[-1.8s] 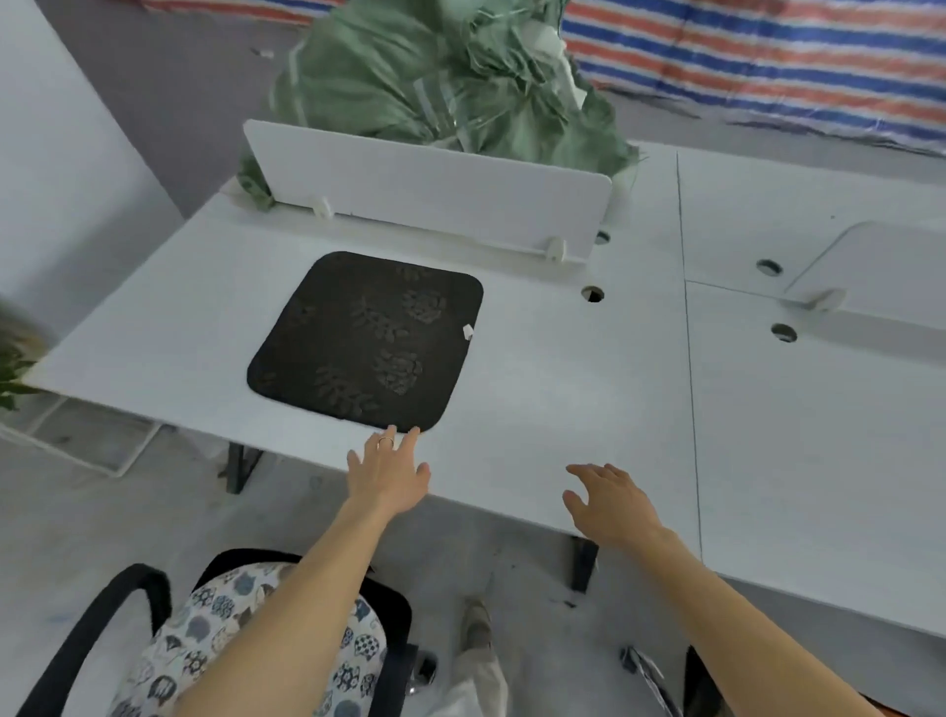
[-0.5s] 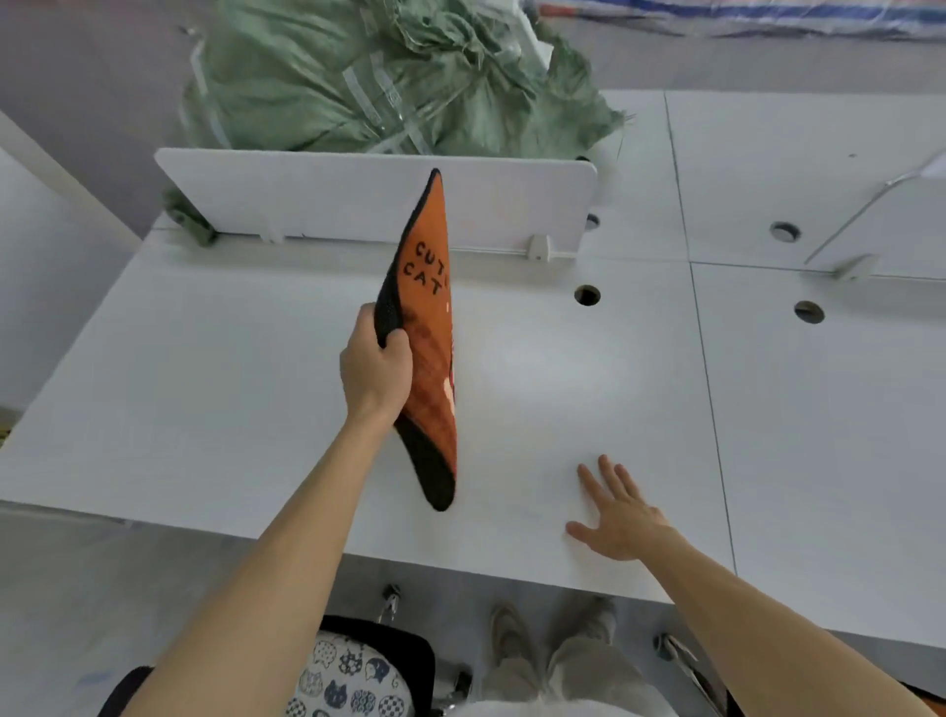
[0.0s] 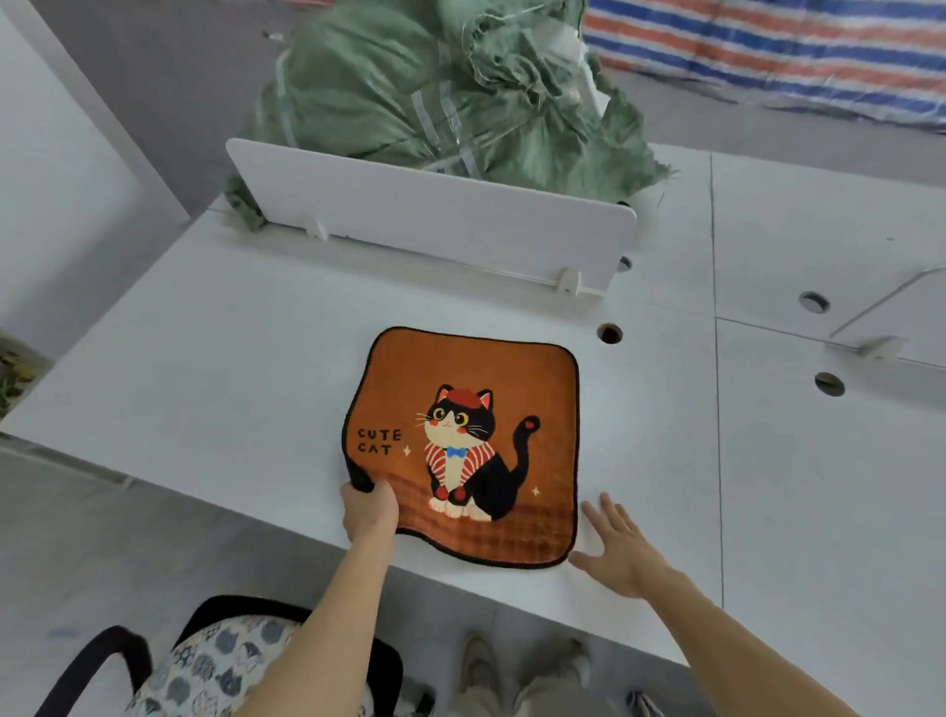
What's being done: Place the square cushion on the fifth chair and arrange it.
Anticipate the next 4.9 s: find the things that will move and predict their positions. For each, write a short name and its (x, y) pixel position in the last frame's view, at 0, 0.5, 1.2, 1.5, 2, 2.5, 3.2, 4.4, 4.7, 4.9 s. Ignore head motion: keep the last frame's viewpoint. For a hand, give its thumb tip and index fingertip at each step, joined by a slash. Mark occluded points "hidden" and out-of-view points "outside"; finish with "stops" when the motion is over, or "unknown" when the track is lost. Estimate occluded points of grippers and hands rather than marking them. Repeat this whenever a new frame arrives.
orange square cat-print cushion: (466, 446) (460, 452) (459, 460) (483, 457) (671, 499) outside hidden hidden hidden hidden
left hand: (375, 491)/(367, 486) (376, 502)/(341, 453) (355, 439)/(359, 446) (376, 409)/(369, 410) (529, 353)/(545, 336) (930, 573)/(945, 588) unknown
right hand: (564, 549)/(587, 497) (567, 511)/(588, 495) (563, 451)/(565, 458) (612, 440)/(637, 436) (874, 487)/(854, 471) outside unknown

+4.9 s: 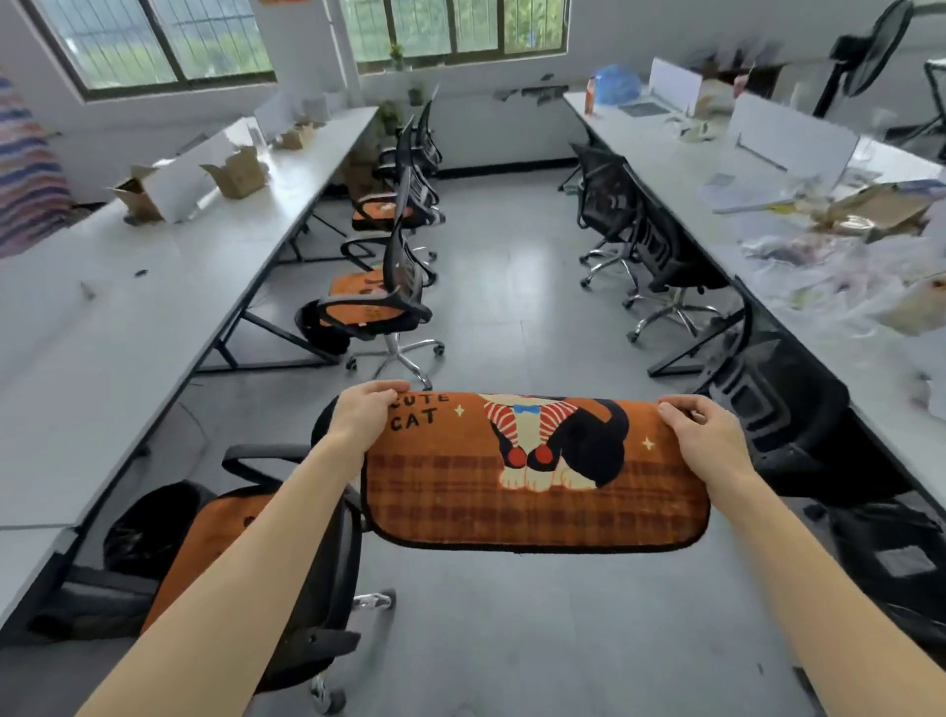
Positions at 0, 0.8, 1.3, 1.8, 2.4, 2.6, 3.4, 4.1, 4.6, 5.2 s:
orange square cat-print cushion: (534, 463) (508, 228) (501, 159) (488, 127) (496, 102) (494, 99) (486, 82) (458, 65) (426, 68) (408, 98)
left hand: (389, 392)/(413, 387) (430, 196)/(442, 195) (437, 137)/(446, 136) (437, 112)/(444, 111) (454, 89)/(458, 88) (453, 89)/(458, 89) (454, 74)/(458, 75) (427, 60)/(429, 60) (399, 69)/(400, 68) (391, 94)/(389, 97)
right hand: (661, 403)/(656, 403) (577, 193)/(574, 197) (551, 129)/(549, 131) (530, 101)/(529, 104) (529, 81)/(528, 83) (525, 79)/(524, 80) (512, 66)/(511, 67) (475, 49)/(473, 50) (436, 51)/(434, 51) (407, 91)/(406, 95)

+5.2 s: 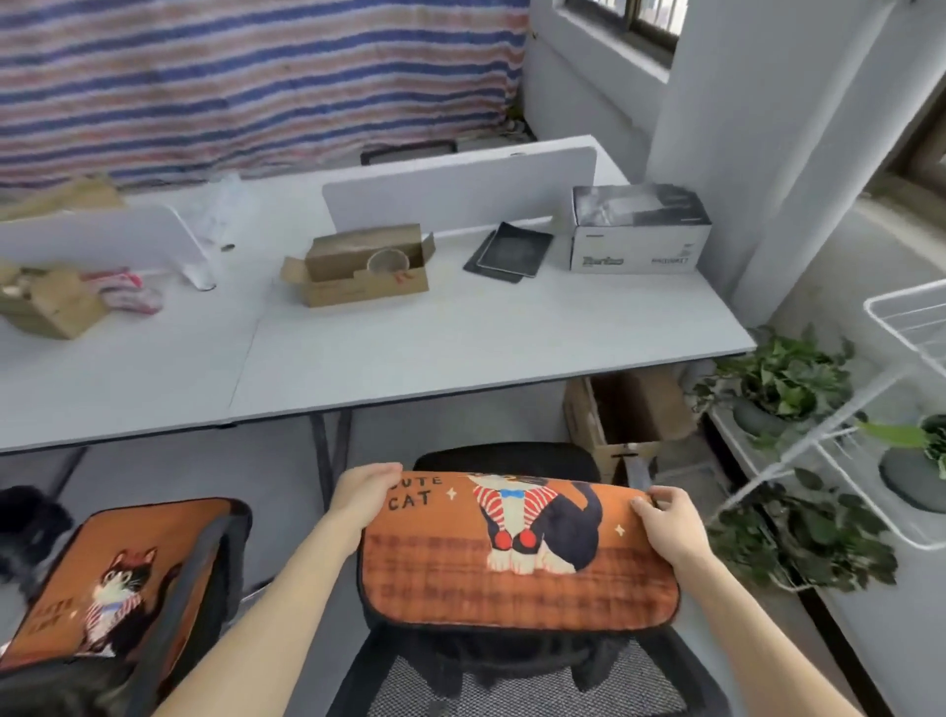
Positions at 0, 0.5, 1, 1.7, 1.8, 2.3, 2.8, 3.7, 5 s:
orange square cat-print cushion: (519, 541) (517, 533) (504, 518) (505, 530) (504, 528) (506, 537) stops
left hand: (397, 476)/(403, 466) (418, 494)/(416, 486) (427, 537)/(426, 529) (453, 521)/(451, 509) (473, 492)/(467, 475) (458, 488)/(444, 464) (464, 532)/(451, 507) (500, 605)/(460, 561) (430, 558)/(422, 557)
right hand: (636, 499)/(651, 492) (602, 497)/(618, 497) (575, 498)/(584, 488) (565, 508)/(580, 499) (545, 485)/(556, 474) (522, 468)/(537, 446) (537, 511)/(556, 487) (527, 593)/(566, 545) (589, 544)/(599, 547)

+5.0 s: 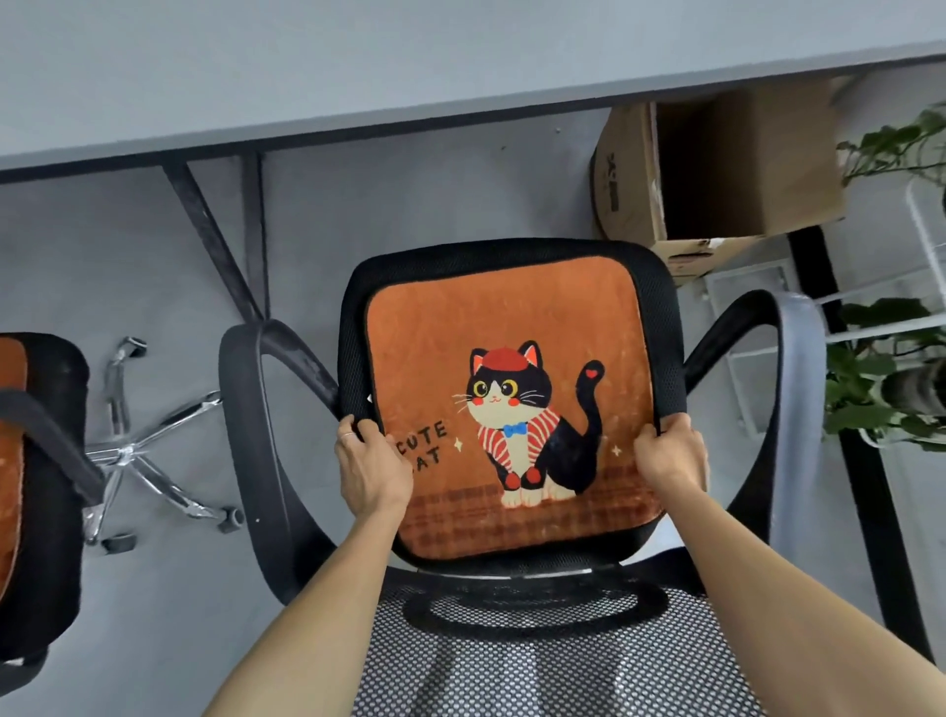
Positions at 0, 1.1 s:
orange square cat-print cushion: (511, 407) (515, 385)
left hand: (389, 441)/(374, 437) (379, 395)/(366, 399)

